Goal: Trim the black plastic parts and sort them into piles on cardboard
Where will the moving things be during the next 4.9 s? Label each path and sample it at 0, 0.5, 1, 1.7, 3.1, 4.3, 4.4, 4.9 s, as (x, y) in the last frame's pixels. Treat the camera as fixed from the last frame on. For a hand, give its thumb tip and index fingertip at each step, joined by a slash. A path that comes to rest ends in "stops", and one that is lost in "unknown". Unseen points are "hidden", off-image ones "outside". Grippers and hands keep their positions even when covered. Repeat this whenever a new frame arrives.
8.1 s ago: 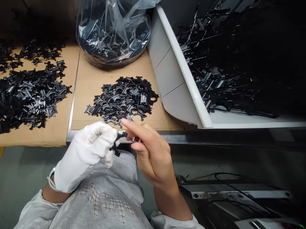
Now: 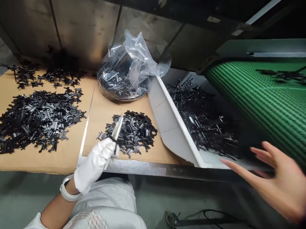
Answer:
utility knife: (115, 137) (117, 147) (141, 153) (152, 155) (164, 149) (156, 175) (163, 174) (149, 182)
small black plastic part: (114, 143) (121, 155) (120, 150) (131, 162) hidden hidden hidden hidden
small black plastic part: hidden hidden hidden hidden hidden (128, 164) (134, 160) (129, 163)
left hand: (116, 143)/(115, 158) (123, 151)/(125, 157) (115, 154)/(121, 146) (119, 151)/(126, 166) (117, 135)/(113, 139) (128, 159)/(128, 162) (126, 149)/(125, 151) (128, 142)/(124, 158)

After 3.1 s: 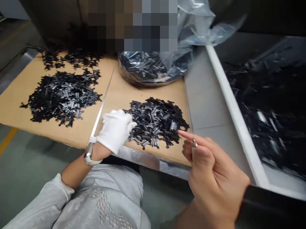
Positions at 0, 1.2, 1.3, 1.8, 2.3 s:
utility knife: (194, 144) (172, 171) (184, 172) (160, 175) (158, 178)
small black plastic part: hidden (138, 151) (146, 149) (139, 150) hidden
left hand: (132, 122)/(126, 126) (139, 146)/(138, 149) (138, 135)/(137, 138) (142, 127)/(135, 145) unknown
right hand: (190, 142)/(174, 131) (143, 153)/(142, 157) (151, 151)/(152, 157) (171, 196)/(143, 145) (147, 181)/(138, 151)

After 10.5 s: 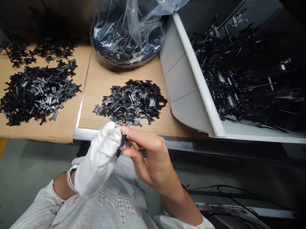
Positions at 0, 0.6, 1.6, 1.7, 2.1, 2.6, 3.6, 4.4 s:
utility knife: (126, 147) (129, 147) (143, 139) (145, 135) (150, 127) (134, 132) (168, 115) (154, 125)
small black plastic part: (121, 144) (122, 143) (119, 142) (117, 139) (122, 135) (118, 130) hidden hidden
left hand: (125, 129)/(121, 143) (121, 127)/(122, 136) (123, 121)/(121, 137) (126, 122)/(117, 141) (124, 122)/(126, 141) (119, 124)/(111, 136) (116, 103)/(107, 108) (59, 116)/(55, 118)
right hand: (121, 150)/(118, 130) (120, 151)/(119, 125) (126, 151)/(118, 128) (121, 140)/(117, 127) (129, 125)/(134, 132) (132, 135)/(115, 122) (168, 115)/(155, 105) (153, 122)/(145, 114)

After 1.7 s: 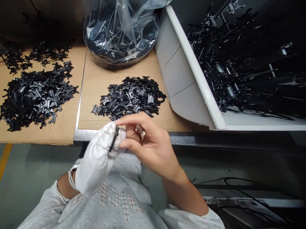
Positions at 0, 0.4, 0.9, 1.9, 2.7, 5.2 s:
utility knife: (141, 133) (145, 124) (130, 131) (164, 111) (151, 122) (119, 147)
small black plastic part: (114, 139) (119, 134) (115, 129) hidden hidden hidden
small black plastic part: hidden hidden hidden hidden (53, 120) (114, 145)
left hand: (122, 121)/(115, 141) (121, 121)/(124, 140) (115, 123)/(109, 136) (114, 102)/(106, 108) (58, 119)/(55, 121) (115, 127)/(114, 146)
right hand: (116, 140)/(113, 127) (123, 124)/(130, 130) (128, 134)/(111, 121) (164, 111)/(152, 101) (150, 119)/(142, 112) (119, 154)/(98, 127)

